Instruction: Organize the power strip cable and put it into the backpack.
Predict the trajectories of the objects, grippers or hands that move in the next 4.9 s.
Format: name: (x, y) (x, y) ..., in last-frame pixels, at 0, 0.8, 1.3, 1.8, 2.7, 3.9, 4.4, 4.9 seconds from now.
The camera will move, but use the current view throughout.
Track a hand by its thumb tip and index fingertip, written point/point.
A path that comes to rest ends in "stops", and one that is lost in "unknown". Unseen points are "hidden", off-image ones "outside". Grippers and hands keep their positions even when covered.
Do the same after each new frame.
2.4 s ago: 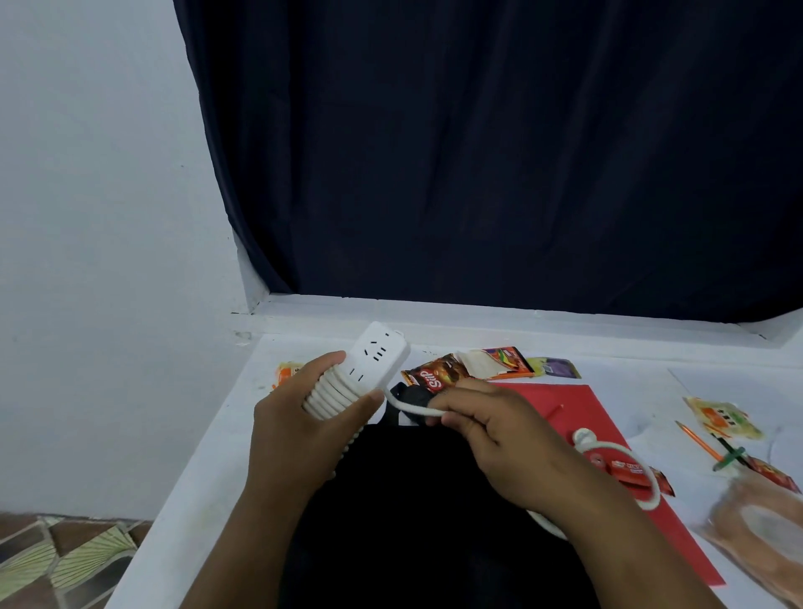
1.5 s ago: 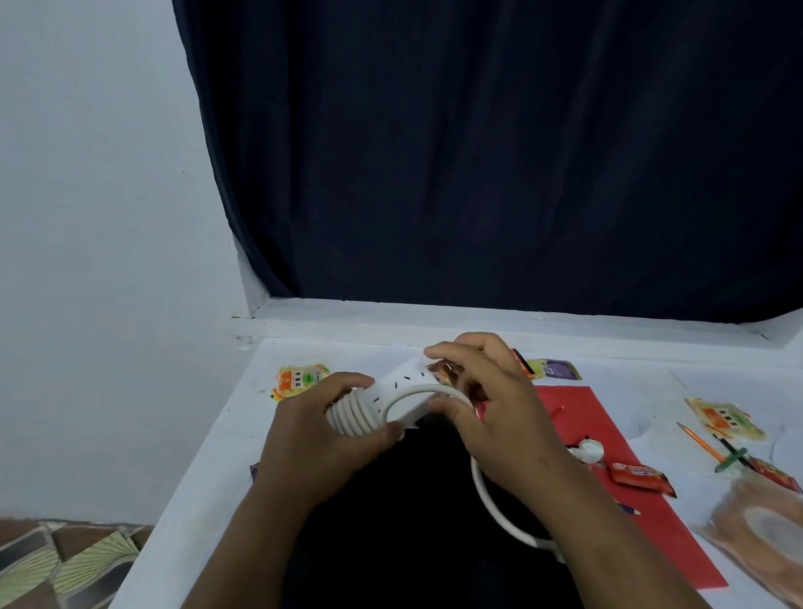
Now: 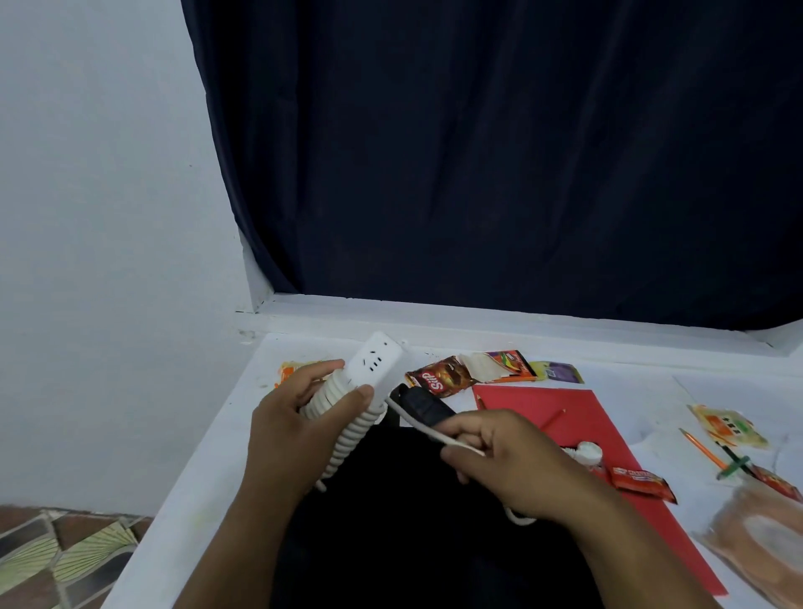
white power strip with cable: (349, 402) (377, 422) (370, 413) (394, 427) (364, 401) (359, 405) (398, 442) (383, 427)
left hand: (367, 393)/(348, 368) (428, 460)/(396, 390) (407, 442)/(379, 388) (428, 459)/(414, 390) (396, 385)/(369, 359) (398, 417)/(370, 382) (425, 454)/(422, 405) (414, 420)/(415, 381)
right hand: (440, 448)/(426, 445) (418, 402)/(394, 411) (466, 391)/(459, 374) (453, 425)/(433, 419) (469, 403)/(466, 400) (451, 431)/(454, 436) (454, 396)/(447, 392) (420, 425)/(416, 404)

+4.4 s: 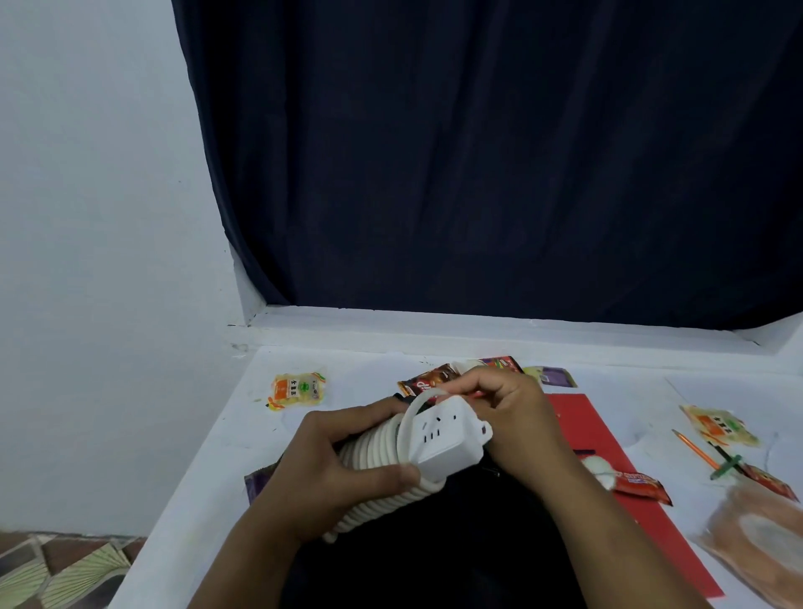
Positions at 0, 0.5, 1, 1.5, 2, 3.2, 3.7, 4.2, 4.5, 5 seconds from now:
white power strip with cable: (391, 455) (377, 440) (381, 476) (374, 466) (344, 434) (395, 463) (393, 475) (397, 499) (392, 497) (402, 482)
left hand: (419, 467)/(416, 417) (407, 433)/(408, 393) (381, 403)/(410, 403) (365, 403)/(386, 400) (337, 385)/(331, 372) (419, 460)/(426, 428) (424, 466)/(426, 430) (434, 490)/(410, 455) (415, 458)/(376, 438) (410, 430)/(411, 399)
right hand: (447, 407)/(440, 402) (413, 438)/(409, 416) (420, 434)/(402, 413) (435, 462)/(437, 455) (466, 457)/(444, 430) (429, 341)/(433, 349) (412, 367)/(440, 378) (434, 393)/(418, 416) (431, 459)/(411, 408) (417, 438)/(409, 406)

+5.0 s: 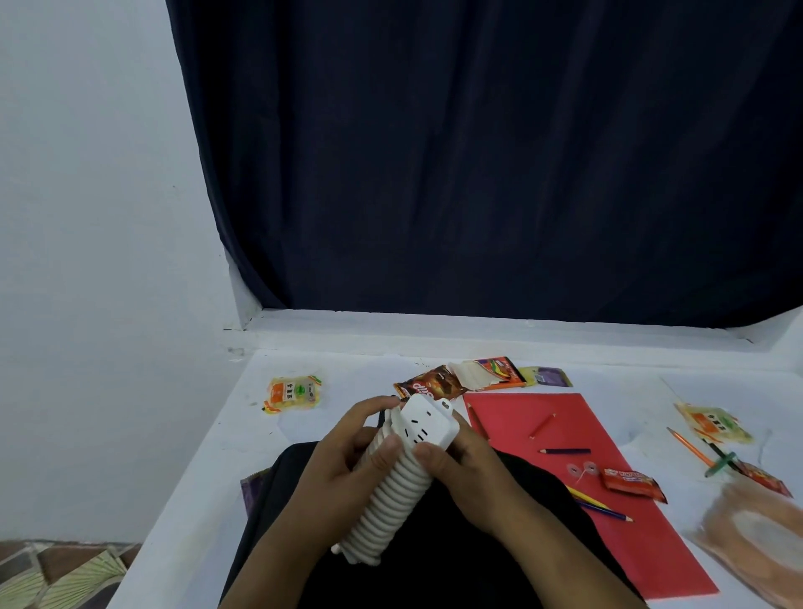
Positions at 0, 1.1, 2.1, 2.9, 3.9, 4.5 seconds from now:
white power strip with cable: (395, 483) (400, 504) (599, 478) (691, 528) (705, 553) outside
black backpack: (427, 559) (427, 559) (427, 559) (427, 559) outside outside
left hand: (402, 431)/(404, 400) (410, 448)/(414, 421) (590, 441)/(577, 423) (664, 506)/(645, 479) (507, 607)/(508, 596) outside/(437, 592)
right hand: (410, 439)/(402, 408) (419, 459)/(420, 424) (614, 439)/(599, 411) (671, 482)/(655, 461) (672, 491)/(654, 494) (622, 535)/(590, 559)

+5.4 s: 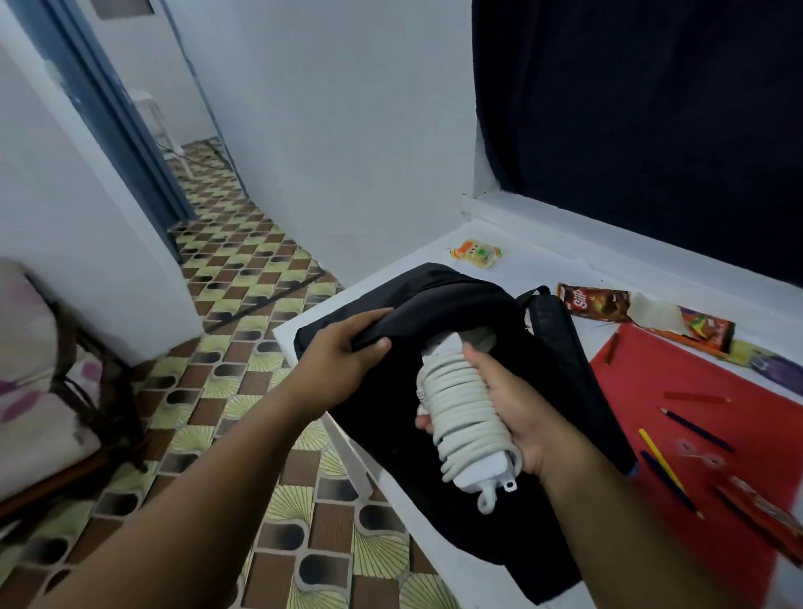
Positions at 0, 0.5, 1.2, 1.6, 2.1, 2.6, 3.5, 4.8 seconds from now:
white power strip with cable: (463, 414) (491, 418) (423, 431) (412, 431) (410, 432) (415, 424) (400, 413) hidden
black backpack: (433, 402) (429, 394) (457, 401) (460, 399) (454, 396) (459, 402) (455, 400) (409, 387)
left hand: (385, 343)/(395, 313) (381, 326)/(392, 304) (373, 334)/(385, 311) (376, 329)/(384, 307) (372, 325)/(380, 302) (370, 335)/(379, 310) (366, 357)/(376, 330) (443, 485)/(450, 412)
right hand: (457, 343)/(419, 393) (496, 345)/(440, 390) (395, 373)/(416, 406) (391, 382)/(417, 384) (386, 388)/(403, 374) (420, 483)/(419, 386) (402, 451)/(419, 429) (460, 542)/(490, 490)

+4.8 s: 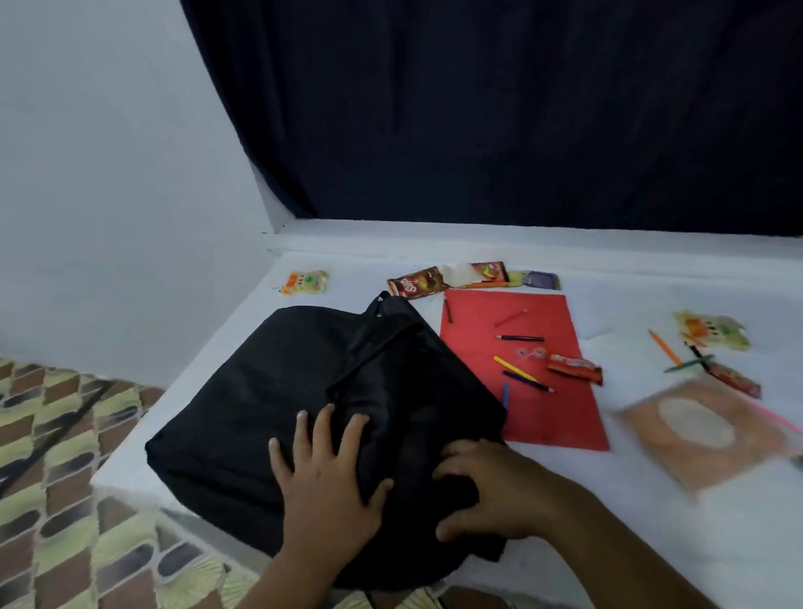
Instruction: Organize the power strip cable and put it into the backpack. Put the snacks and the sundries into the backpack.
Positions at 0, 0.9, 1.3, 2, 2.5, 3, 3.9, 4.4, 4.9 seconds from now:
black backpack: (326, 427) (384, 391) (397, 402) (397, 402) (397, 402) (339, 411) (344, 408) (343, 417) (338, 411)
orange plastic pouch with round white label: (696, 424) (696, 424) (699, 412) (575, 407) (504, 418) (460, 424) hidden hidden hidden
left hand: (396, 496)/(366, 430) (522, 448)/(516, 420) (541, 442)/(523, 421) (530, 414)/(534, 401) (424, 414)/(394, 401) (357, 369)/(366, 375) (362, 366)/(369, 376) (325, 356)/(338, 359) (401, 373)/(395, 364)
right hand: (438, 529)/(432, 470) (634, 431)/(669, 393) (645, 435)/(653, 407) (605, 448)/(606, 358) (514, 408)/(504, 401) (466, 401)/(455, 407) (350, 390)/(330, 395) (345, 389)/(327, 377) (450, 385)/(435, 375)

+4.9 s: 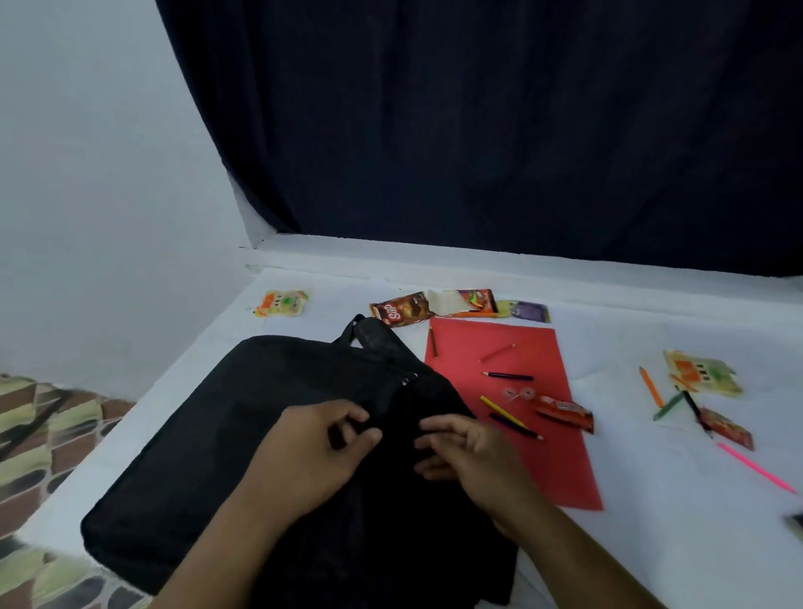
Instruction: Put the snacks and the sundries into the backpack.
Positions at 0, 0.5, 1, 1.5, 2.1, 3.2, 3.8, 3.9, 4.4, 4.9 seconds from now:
red snack bar packet: (565, 413) (547, 421) (563, 428) (457, 434) (363, 404) hidden hidden hidden hidden hidden
purple and yellow snack packet: (523, 310) (523, 310) (523, 310) (523, 310) (523, 310) (523, 310) (518, 310) (517, 309) (492, 306) (382, 465)
left hand: (380, 429)/(373, 416) (412, 446)/(389, 385) (385, 415)/(389, 392) (369, 415)/(366, 405) (340, 376)/(345, 384) (351, 400)/(349, 403) (358, 393)/(354, 398) (359, 393)/(354, 398) (356, 387)/(353, 393) (324, 386)/(333, 392)
right hand: (433, 437)/(417, 426) (555, 438)/(548, 412) (589, 431)/(569, 421) (447, 443)/(449, 412) (353, 424)/(357, 395) (491, 346)/(478, 335) (508, 330)/(508, 312) (511, 328)/(508, 318) (513, 304)/(502, 297) (371, 434)/(384, 413)

